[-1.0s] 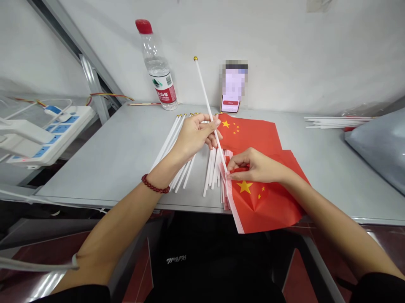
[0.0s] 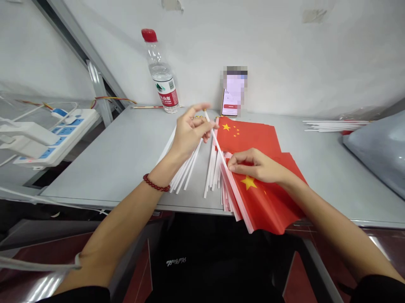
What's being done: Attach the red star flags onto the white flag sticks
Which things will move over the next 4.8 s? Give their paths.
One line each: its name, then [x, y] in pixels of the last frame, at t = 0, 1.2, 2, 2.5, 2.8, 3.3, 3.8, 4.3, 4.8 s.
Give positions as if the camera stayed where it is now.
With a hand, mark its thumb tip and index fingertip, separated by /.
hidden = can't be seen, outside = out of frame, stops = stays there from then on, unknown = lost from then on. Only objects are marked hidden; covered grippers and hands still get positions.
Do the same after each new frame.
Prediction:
white flag stick with gold tip: [227, 167] [230, 193] [217, 151] hidden hidden hidden hidden hidden hidden
red star flag: [267, 194] [264, 188] [253, 135] [249, 136] stops
white flag stick with gold tip: hidden hidden hidden hidden hidden [201, 118] [208, 125] stops
red star flag: hidden hidden [265, 185] [264, 186] [264, 186] [262, 191] [263, 195] stops
left hand: [215, 124]/[213, 107] [233, 146]/[236, 129] [224, 144]/[217, 155] [204, 141]/[198, 145] [200, 149]/[193, 150] [206, 119]/[205, 122] [216, 121]/[213, 126] [218, 123]/[216, 128] [221, 123]/[217, 129]
right hand: [231, 168]/[236, 175] [233, 155]/[238, 164] [269, 121]/[273, 115] [229, 182]/[233, 169] [229, 176]/[232, 170] [230, 171]/[231, 173] [232, 175]/[229, 176] [231, 177]/[228, 179] [231, 178]/[228, 181]

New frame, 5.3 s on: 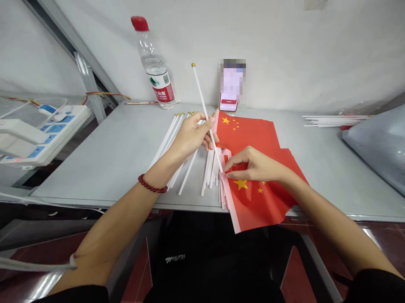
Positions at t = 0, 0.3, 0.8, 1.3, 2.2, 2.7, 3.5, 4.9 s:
white flag stick with gold tip: [208, 120] [210, 121] [210, 121] [216, 136] [231, 176] [234, 209] [210, 146] hidden
red star flag: [262, 195] [262, 196] [263, 194] [265, 191] [266, 184] [264, 176] [243, 127] [244, 132]
left hand: [218, 116]/[213, 123] [221, 117]/[215, 125] [223, 119]/[216, 125] [220, 123]/[220, 119] [221, 129]/[222, 115] [231, 143]/[237, 138] [219, 132]/[215, 143] [200, 131]/[200, 138]
right hand: [228, 176]/[226, 179] [228, 176]/[226, 180] [227, 173]/[227, 179] [228, 167]/[233, 173] [230, 156]/[236, 163] [234, 143]/[236, 150] [250, 131]/[250, 131] [229, 163]/[231, 157]

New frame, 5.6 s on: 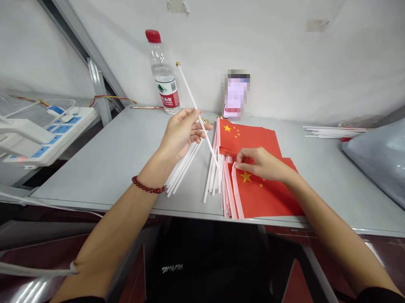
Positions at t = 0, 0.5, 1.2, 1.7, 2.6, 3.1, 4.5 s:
white flag stick with gold tip: [199, 116] [199, 115] [213, 124] [215, 126] [215, 137] [215, 134] [226, 143]
left hand: [202, 111]/[201, 115] [207, 112]/[211, 121] [222, 123]/[221, 134] [225, 126]/[223, 135] [227, 132]/[218, 142] [229, 130]/[218, 140] [236, 146]/[232, 152]
right hand: [236, 165]/[241, 167] [232, 173]/[240, 169] [232, 180]/[239, 182] [232, 182]/[237, 185] [230, 181]/[238, 184] [231, 181]/[237, 185] [234, 163]/[244, 173]

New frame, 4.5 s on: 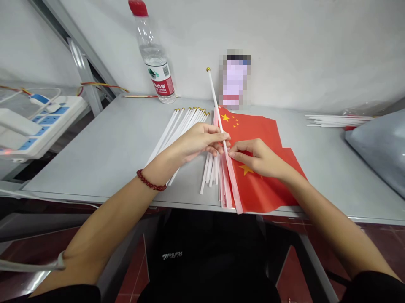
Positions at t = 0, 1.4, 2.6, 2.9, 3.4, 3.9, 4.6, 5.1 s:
white flag stick with gold tip: [222, 133] [220, 149] [206, 143] hidden hidden hidden hidden hidden
red star flag: [265, 183] [263, 160] [247, 130] stops
red star flag: hidden [257, 190] [264, 181] [265, 181] [261, 182] [261, 185] [263, 190] [264, 190]
left hand: [233, 136]/[229, 142] [227, 155]/[214, 163] [211, 139]/[199, 143] [195, 138]/[189, 140] [198, 138]/[195, 141] [210, 114]/[203, 120] [205, 108]/[203, 115] [208, 109]/[205, 116]
right hand: [231, 154]/[242, 164] [269, 113]/[267, 117] [228, 167]/[236, 158] [231, 162]/[235, 162] [230, 160]/[234, 164] [227, 162]/[225, 160] [228, 170]/[226, 172] [228, 172]/[225, 172]

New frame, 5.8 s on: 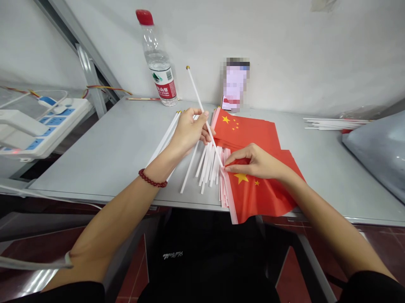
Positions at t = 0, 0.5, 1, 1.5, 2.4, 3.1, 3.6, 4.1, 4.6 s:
white flag stick with gold tip: [206, 119] [207, 125] [208, 124] [208, 120] [218, 147] [236, 197] [224, 169] [201, 149] [206, 146]
red star flag: [261, 190] [261, 190] [261, 191] [264, 188] [266, 184] [265, 174] [257, 164] [242, 137] [240, 133]
left hand: [209, 111]/[207, 116] [214, 114]/[208, 120] [214, 115]/[208, 120] [213, 111]/[209, 116] [207, 111]/[195, 89] [232, 140]/[239, 135] [240, 167]/[227, 173] [215, 133]/[209, 144] [215, 136]/[198, 141]
right hand: [228, 170]/[226, 173] [228, 170]/[225, 174] [229, 170]/[226, 174] [229, 169]/[229, 173] [229, 163]/[232, 169] [236, 139]/[238, 147] [256, 121]/[256, 130] [269, 120]/[273, 116] [246, 136]/[248, 139]

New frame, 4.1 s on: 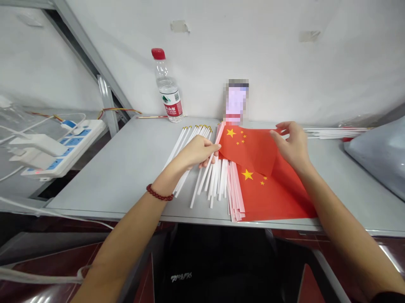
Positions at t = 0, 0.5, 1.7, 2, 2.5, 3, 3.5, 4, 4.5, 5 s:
white flag stick with gold tip: hidden hidden [203, 169] [205, 151] [203, 128] [208, 131] [211, 133] [213, 135] [214, 135] [212, 130]
red star flag: [273, 192] [273, 192] [272, 192] [271, 192] [272, 192] [272, 192] [273, 198] [274, 201] stops
left hand: [222, 147]/[217, 157] [221, 149]/[206, 155] [208, 158]/[203, 161] [206, 143]/[205, 149] [208, 121]/[207, 128] [211, 120]/[211, 132] [218, 126]/[216, 134] [221, 130]/[218, 138] stops
right hand: [272, 132]/[275, 128] [252, 148]/[253, 151] [234, 177]/[237, 163] [235, 173]/[240, 166] [240, 169]/[240, 172] [238, 169]/[241, 172] [237, 183]/[239, 184] [237, 185]/[239, 188] [236, 185]/[238, 186] [236, 178]/[241, 184]

